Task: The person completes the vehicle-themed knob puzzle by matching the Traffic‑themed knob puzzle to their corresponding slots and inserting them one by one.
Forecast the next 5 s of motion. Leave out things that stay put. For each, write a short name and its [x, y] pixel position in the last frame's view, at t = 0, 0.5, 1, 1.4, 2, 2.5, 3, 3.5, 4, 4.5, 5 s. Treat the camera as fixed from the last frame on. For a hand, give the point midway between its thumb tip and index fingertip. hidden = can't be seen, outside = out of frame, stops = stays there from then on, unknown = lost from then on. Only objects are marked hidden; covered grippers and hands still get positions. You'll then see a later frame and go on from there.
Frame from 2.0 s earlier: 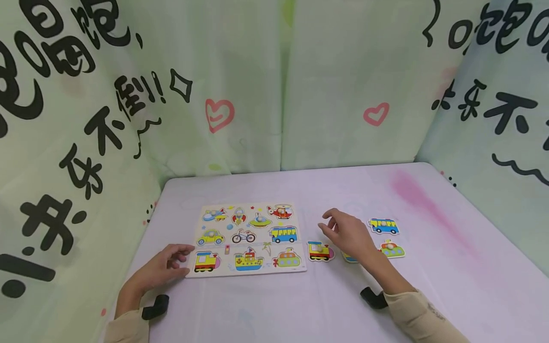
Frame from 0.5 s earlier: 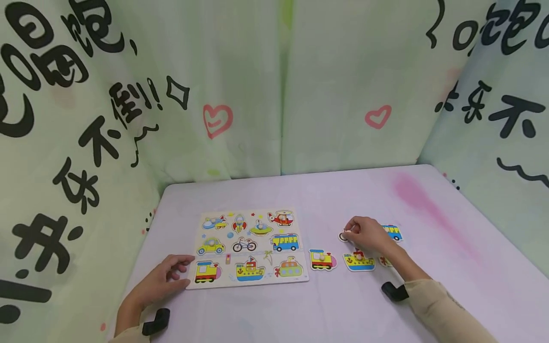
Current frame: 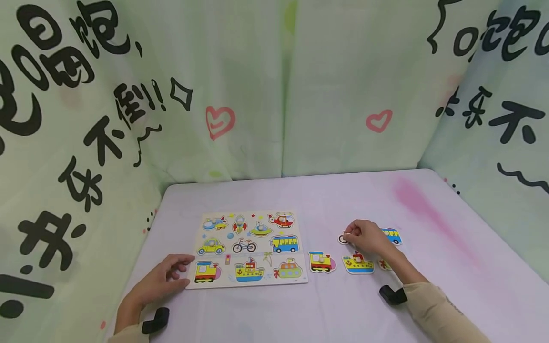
bicycle puzzle piece: [348, 237] [346, 235] [343, 231] [336, 230] [316, 235] [303, 237] [291, 238] [279, 238] [266, 241] [254, 243] [245, 245]
right hand: [351, 235] [349, 233] [346, 230] [339, 229] [319, 233] [307, 235] [295, 237] [284, 238] [272, 239] [261, 241] [251, 241]

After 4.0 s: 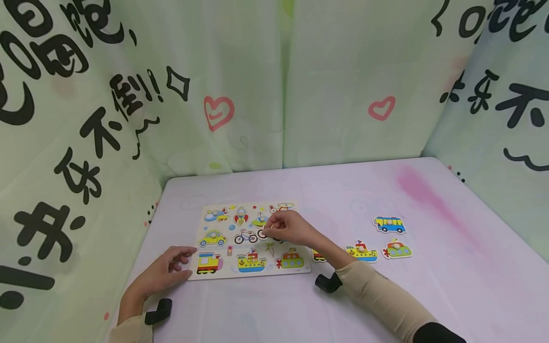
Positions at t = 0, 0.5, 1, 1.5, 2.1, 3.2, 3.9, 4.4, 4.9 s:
bicycle puzzle piece: [268, 232] [256, 235] [246, 237] stops
right hand: [274, 231] [262, 233] [253, 234] [250, 234] [250, 235] [255, 238] [279, 230] [298, 223] [321, 216]

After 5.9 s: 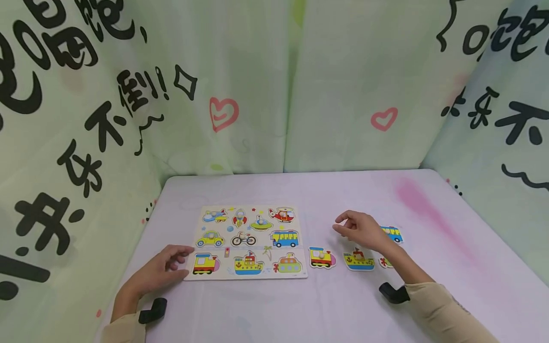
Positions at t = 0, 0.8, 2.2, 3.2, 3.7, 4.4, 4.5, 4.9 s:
blue and yellow bus puzzle piece: [389, 233] hidden [385, 232] [383, 230] [371, 228] [333, 231] [328, 231] [308, 234]
right hand: [341, 225] [362, 226] [385, 232] [387, 229] [373, 226] [338, 229] [333, 230] [313, 232]

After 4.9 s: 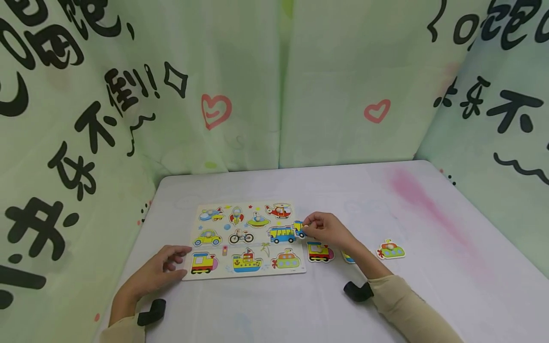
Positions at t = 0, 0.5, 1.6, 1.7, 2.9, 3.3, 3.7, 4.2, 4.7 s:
blue and yellow bus puzzle piece: [305, 230] [288, 233] [281, 235] stops
right hand: [310, 227] [293, 231] [287, 233] [287, 233] [321, 241] [325, 248] [323, 250] [323, 249] [321, 244]

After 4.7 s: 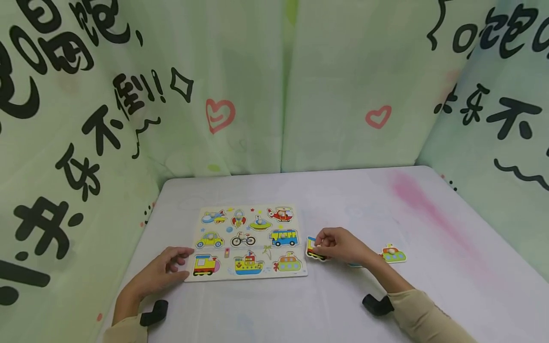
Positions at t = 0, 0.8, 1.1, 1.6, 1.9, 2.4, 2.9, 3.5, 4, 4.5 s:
red and yellow train puzzle piece: [317, 249] [275, 253] [257, 260] [232, 263] [214, 263] [203, 265] stops
right hand: [322, 248] [282, 253] [264, 260] [240, 263] [223, 263] [212, 265] stops

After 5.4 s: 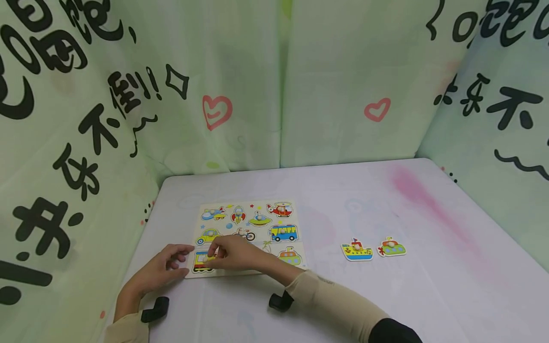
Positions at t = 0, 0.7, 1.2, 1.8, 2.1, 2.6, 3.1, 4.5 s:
yellow and blue ship puzzle piece: [358, 251] [358, 251] [358, 251] [358, 251] [358, 251] [358, 251] [357, 251] [319, 253]
right hand: [218, 260] [246, 252] [282, 243] [318, 242] [332, 241] [350, 243] [357, 246] [321, 247]

